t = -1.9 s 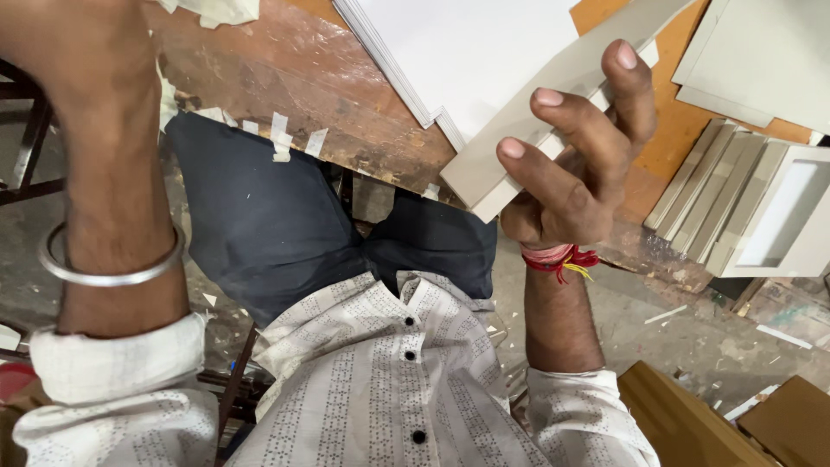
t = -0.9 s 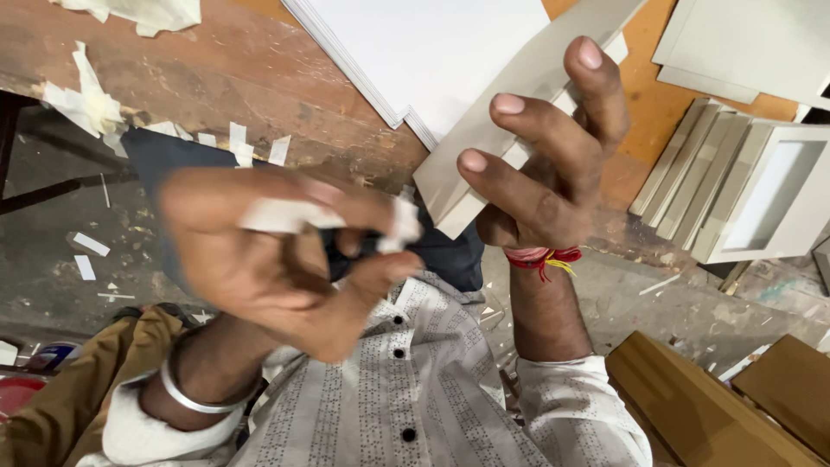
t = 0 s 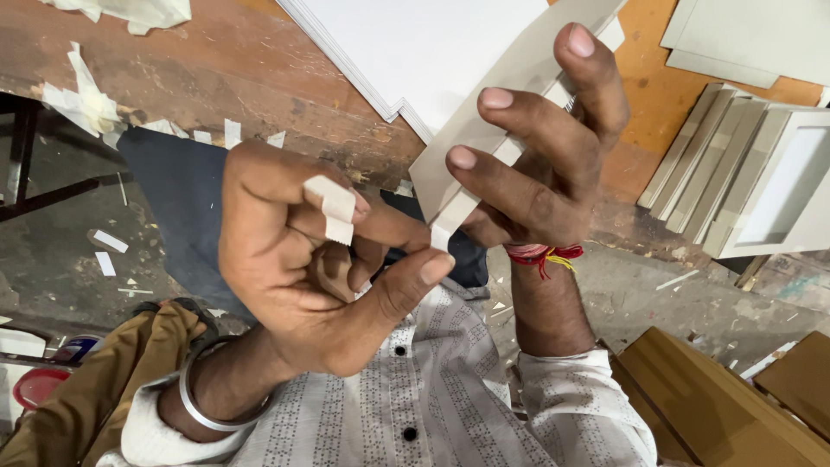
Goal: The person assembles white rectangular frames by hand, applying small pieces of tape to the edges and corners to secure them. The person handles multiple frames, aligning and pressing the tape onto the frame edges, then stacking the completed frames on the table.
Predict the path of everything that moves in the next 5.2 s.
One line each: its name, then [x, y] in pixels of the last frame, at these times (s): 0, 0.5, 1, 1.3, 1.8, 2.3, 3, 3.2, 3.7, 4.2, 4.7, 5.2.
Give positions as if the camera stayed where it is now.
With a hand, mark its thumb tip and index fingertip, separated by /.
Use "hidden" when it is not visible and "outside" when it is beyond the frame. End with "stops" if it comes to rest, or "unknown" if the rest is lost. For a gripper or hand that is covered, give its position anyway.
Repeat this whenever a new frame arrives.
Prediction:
grey-white cardboard window frame box: [508, 114] [510, 118] [509, 115] [503, 113] [507, 123] [517, 118] [458, 81] [530, 98] [541, 96] [544, 92] [545, 100] [565, 94]
small piece of masking tape: [440, 237] [433, 235] [440, 230] [440, 221] [445, 228] [454, 228] hidden hidden hidden hidden hidden hidden
small piece of masking tape: [335, 208] [350, 266] [332, 229] [342, 194] [332, 174] [378, 178] [272, 45] [406, 108] [385, 143] [388, 260] [473, 234] [489, 239]
left hand: [425, 239]/[341, 193] [429, 243]/[386, 224] [421, 230]/[344, 204] [424, 224]/[351, 201] [418, 248]/[328, 170] [454, 243]/[374, 150] [366, 118]/[278, 55] [435, 172]/[396, 106] [437, 200]/[392, 148] [418, 255]/[404, 219] [465, 253]/[445, 249] [484, 244]/[425, 248]
right hand: [445, 242]/[452, 164] [428, 229]/[450, 162] [427, 214]/[449, 159] [433, 236]/[449, 157] [436, 238]/[458, 166] [432, 233]/[473, 149] [457, 265]/[483, 124] [456, 289]/[535, 166] [429, 250]/[472, 151] [418, 180]/[454, 159] [412, 204]/[445, 170] [405, 177]/[459, 152]

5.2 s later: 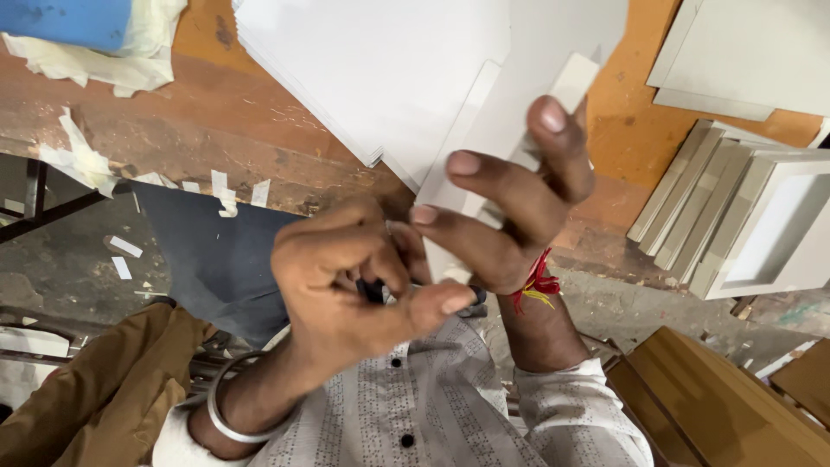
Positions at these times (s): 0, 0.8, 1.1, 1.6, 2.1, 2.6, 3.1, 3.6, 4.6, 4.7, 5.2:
grey-white cardboard window frame box: [512, 136] [514, 133] [513, 122] [492, 109] [427, 130] [382, 136] [412, 107] [402, 105] [411, 106] stops
left hand: [445, 281]/[391, 282] [450, 211]/[421, 224] [514, 340]/[440, 219] [478, 279]/[446, 221] [401, 259]/[386, 266] [413, 244]/[408, 232] [423, 208]/[420, 200] [371, 221]/[352, 212] [308, 164]/[310, 155] stops
right hand: [360, 221]/[402, 205] [444, 234]/[486, 185] [405, 188]/[447, 182] [376, 197]/[430, 169] [470, 234]/[632, 67] [406, 147]/[443, 90] [426, 167]/[423, 162] [401, 200]/[413, 197] [416, 200]/[419, 187] stops

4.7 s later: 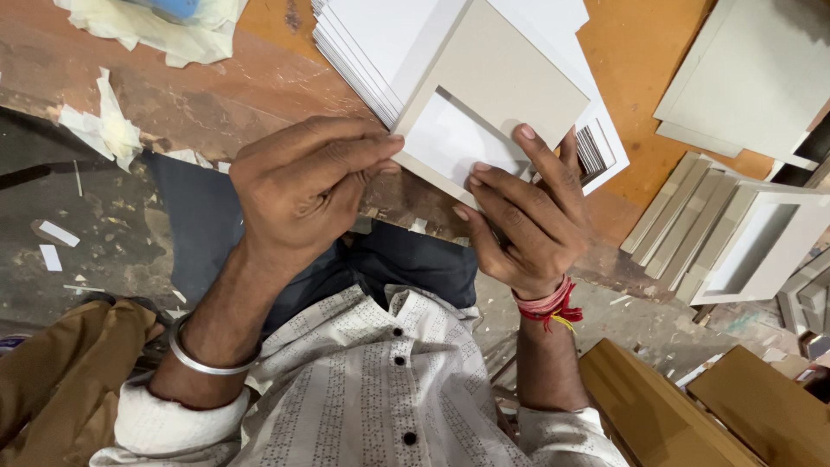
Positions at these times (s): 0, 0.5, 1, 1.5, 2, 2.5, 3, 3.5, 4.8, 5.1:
grey-white cardboard window frame box: [486, 110] [487, 106] [484, 99] [482, 95] [479, 93] [475, 92] [485, 94] [488, 101] [446, 165] [447, 138]
small piece of masking tape: hidden hidden hidden hidden hidden hidden [423, 181] [442, 175] [448, 247] [432, 203]
small piece of masking tape: hidden hidden hidden hidden hidden hidden [374, 139] [419, 132] [318, 118] [282, 167]
left hand: [383, 149]/[395, 139] [386, 144]/[389, 141] [333, 133]/[326, 123] outside/[38, 24] outside/[38, 36] outside/[50, 55] [422, 184]/[368, 144] [442, 176]/[405, 140] [413, 208]/[327, 151] [396, 220]/[273, 164]
right hand: [464, 198]/[471, 186] [462, 197]/[470, 182] [462, 189]/[468, 179] [464, 185]/[470, 174] [462, 177]/[469, 167] [461, 180]/[468, 171] [466, 183]/[469, 174] [463, 188]/[468, 178] [471, 241]/[481, 228] [448, 226]/[459, 217]

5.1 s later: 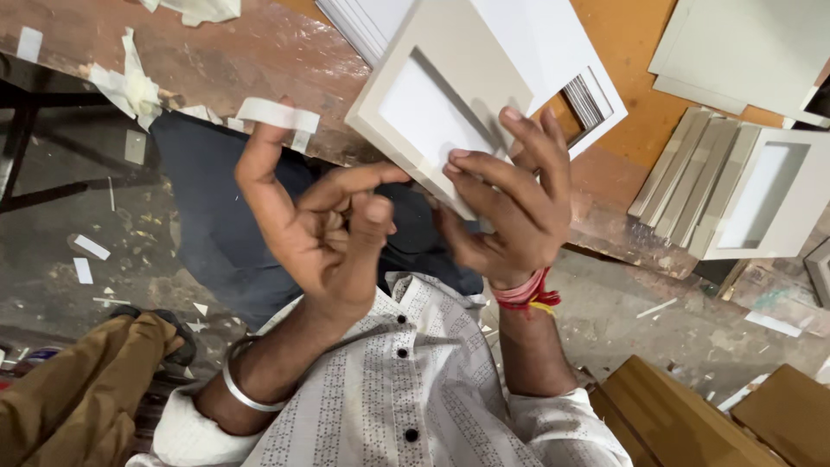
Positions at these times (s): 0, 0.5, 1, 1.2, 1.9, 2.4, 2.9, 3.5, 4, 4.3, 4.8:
grey-white cardboard window frame box: [438, 104] [459, 105] [440, 105] [444, 96] [461, 84] [458, 88] [457, 93] [462, 95] [466, 85] [467, 79] [471, 78]
small piece of masking tape: [425, 169] hidden hidden hidden hidden hidden hidden hidden [403, 65] [405, 58] [409, 54]
small piece of masking tape: [279, 115] [330, 92] [379, 69] [414, 84] [417, 93] [433, 95] [452, 94] [450, 109] [419, 82] [402, 82] [452, 159]
left hand: [387, 173]/[270, 112] [397, 89]/[329, 0] [374, 151]/[358, 83] [391, 146]/[387, 84] [387, 151]/[392, 96] [365, 160]/[407, 95] [354, 167]/[426, 95] [360, 164]/[421, 107] [375, 137]/[407, 83] [393, 144]/[392, 89] [450, 169]/[443, 187]
right hand: [442, 191]/[452, 181] [381, 216]/[416, 169] [414, 186]/[457, 69] [442, 171]/[473, 77] [449, 175]/[487, 60] [448, 179]/[483, 67] [454, 185]/[481, 73] [453, 182]/[481, 81] [456, 185]/[485, 86] [455, 175]/[483, 77] [459, 171]/[488, 75]

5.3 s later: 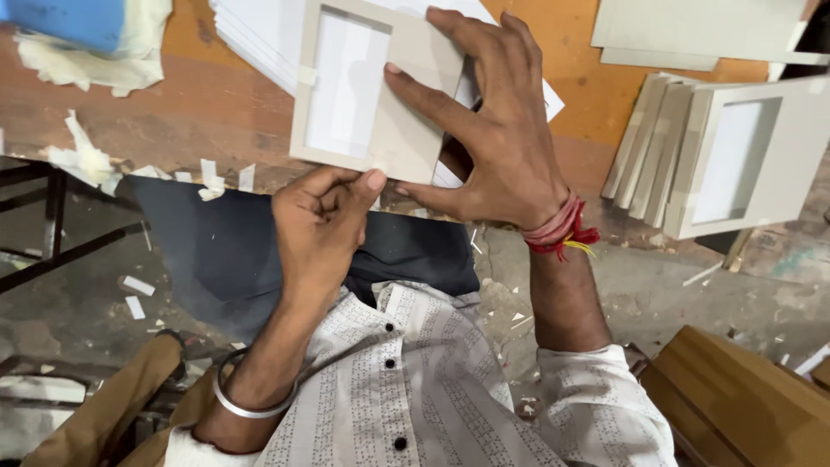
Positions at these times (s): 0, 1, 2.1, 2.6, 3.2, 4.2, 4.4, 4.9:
grey-white cardboard window frame box: [379, 88] [312, 135] [348, 81] [361, 73] [361, 79] [353, 62] [359, 67] [351, 71]
small piece of masking tape: [307, 77] [284, 66] hidden hidden hidden hidden hidden hidden
small piece of masking tape: [375, 169] hidden [334, 11] [368, 3] [369, 4] outside outside outside
small piece of masking tape: hidden hidden hidden hidden hidden outside [147, 141] [313, 140]
small piece of masking tape: hidden hidden hidden hidden outside outside outside [240, 95]
left hand: [380, 178]/[380, 186] [300, 218]/[301, 219] [300, 158]/[289, 134] [190, 131]/[172, 108] outside outside [152, 154]/outside [312, 132]/[239, 92]
right hand: [399, 189]/[396, 81] [325, 264]/[363, 167] [363, 177]/[342, 64] [375, 173]/[358, 84] [371, 171]/[356, 82] [365, 162]/[352, 69] [371, 163]/[359, 73] [363, 169]/[345, 76]

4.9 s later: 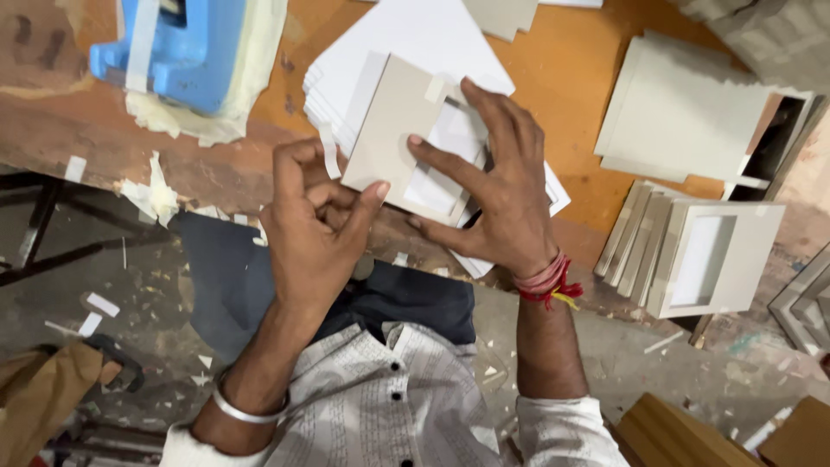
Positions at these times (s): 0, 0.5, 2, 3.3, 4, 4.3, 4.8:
grey-white cardboard window frame box: [418, 140] [427, 148] [606, 189] [693, 248] [768, 242] [780, 245] [787, 269]
stack of cardboard window frames: [682, 252] [682, 252] [682, 252] [682, 252] [682, 252] [705, 258] [719, 268]
small piece of masking tape: hidden hidden hidden hidden [768, 296] [776, 294] [766, 318]
small piece of masking tape: [436, 90] [447, 98] hidden hidden outside outside outside
small piece of masking tape: [381, 191] [402, 206] [562, 239] [673, 243] [743, 244] [749, 229] [777, 241]
small piece of masking tape: [329, 150] [305, 144] [328, 132] [373, 126] [737, 153] [756, 145] hidden
left hand: [380, 185]/[330, 148] [378, 203]/[306, 142] [388, 194]/[325, 136] [393, 187]/[372, 126] [691, 271]/[703, 152] [706, 273]/[742, 155] [742, 268]/[772, 162]
right hand: [413, 218]/[415, 144] [431, 241]/[431, 163] [559, 272]/[581, 272] [644, 284]/[663, 290] [645, 309]/[755, 351] [608, 300]/[718, 329] [593, 310]/[709, 340]

